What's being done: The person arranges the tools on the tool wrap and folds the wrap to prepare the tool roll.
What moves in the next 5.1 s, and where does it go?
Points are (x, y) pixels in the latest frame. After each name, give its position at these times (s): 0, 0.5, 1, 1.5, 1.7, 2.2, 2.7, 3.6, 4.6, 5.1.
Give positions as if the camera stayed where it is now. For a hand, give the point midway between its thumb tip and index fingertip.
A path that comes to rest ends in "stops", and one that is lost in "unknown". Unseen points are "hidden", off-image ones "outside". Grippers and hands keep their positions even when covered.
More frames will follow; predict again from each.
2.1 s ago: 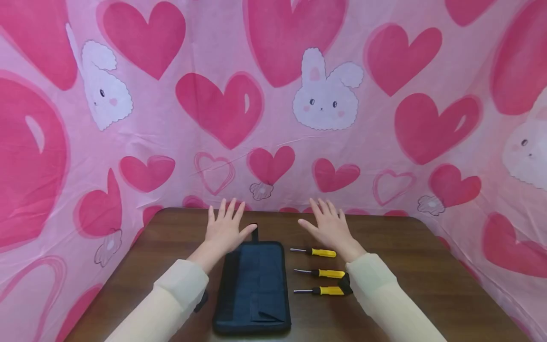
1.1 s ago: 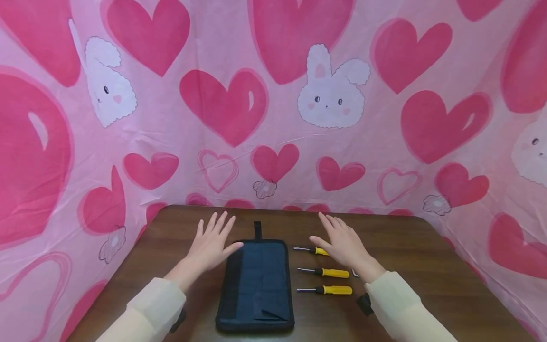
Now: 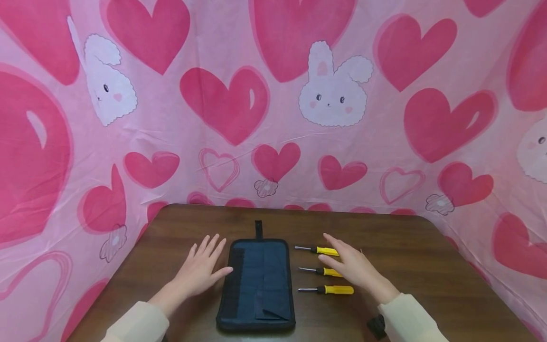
yellow-handled screwdriver: (327, 290) (327, 290) (327, 290) (327, 290) (327, 290) (326, 289) (326, 289) (323, 287) (302, 285) (291, 287)
left hand: (227, 257) (227, 270) (229, 282) unknown
right hand: (322, 248) (325, 261) (328, 280) (331, 287) (332, 289) (335, 292) (336, 294) (332, 290) (309, 289) (298, 292)

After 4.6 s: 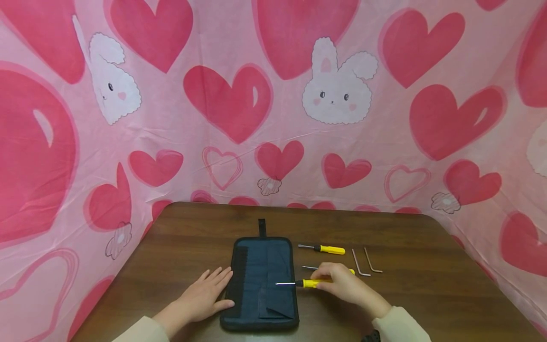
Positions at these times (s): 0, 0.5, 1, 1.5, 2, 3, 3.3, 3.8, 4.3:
yellow-handled screwdriver: (305, 283) (294, 285) (284, 288) (277, 293) (274, 296) (267, 297) (264, 298) (261, 298) (257, 298)
right hand: (313, 288) (302, 290) (291, 293) (284, 298) (282, 301) (274, 303) (271, 304) (268, 304) (265, 304)

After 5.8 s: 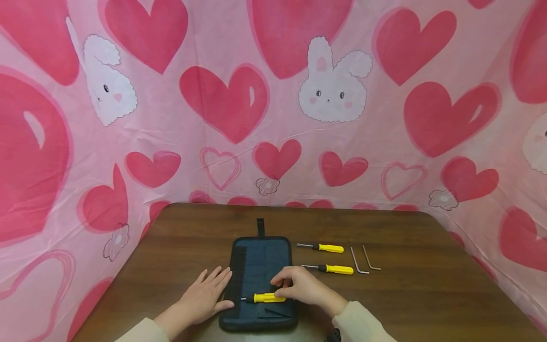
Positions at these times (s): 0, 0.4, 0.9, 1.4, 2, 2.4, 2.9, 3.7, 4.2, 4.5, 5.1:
right hand: (272, 293) (280, 284) (291, 271) (305, 265) (323, 261) (332, 261) (336, 265) (337, 270) stops

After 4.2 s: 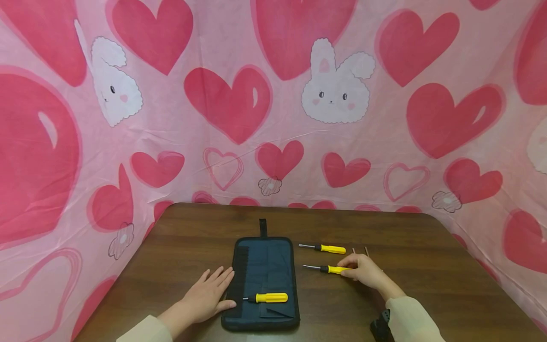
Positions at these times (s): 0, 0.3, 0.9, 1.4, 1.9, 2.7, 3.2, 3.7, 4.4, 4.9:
yellow-handled screwdriver: (330, 269) (329, 269) (328, 266) (318, 266) (307, 266) (287, 274) (279, 280) (276, 284) (274, 285) (273, 288)
right hand: (340, 274) (340, 274) (338, 272) (328, 270) (315, 270) (297, 277) (289, 284) (285, 287) (284, 289) (283, 291)

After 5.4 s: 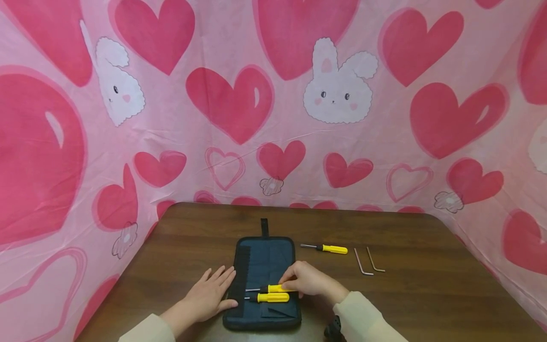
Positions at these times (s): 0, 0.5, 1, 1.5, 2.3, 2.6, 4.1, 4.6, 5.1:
right hand: (280, 291) (274, 291) (271, 291) (269, 291) (268, 291) (270, 288) (316, 239) (328, 240) (332, 246)

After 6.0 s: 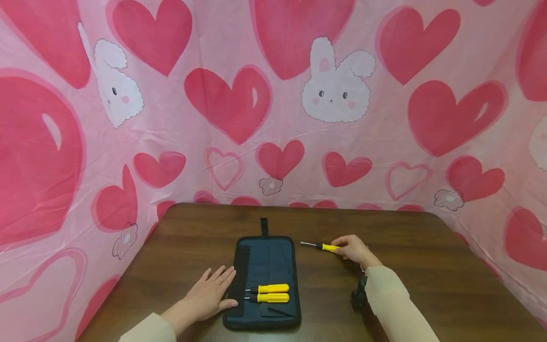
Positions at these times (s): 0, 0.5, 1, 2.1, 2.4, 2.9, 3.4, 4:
yellow-handled screwdriver: (324, 247) (325, 247) (325, 245) (299, 252) (288, 261) (278, 271) (275, 277) (271, 277)
right hand: (334, 252) (336, 253) (335, 251) (309, 255) (298, 264) (289, 274) (284, 280) (281, 279)

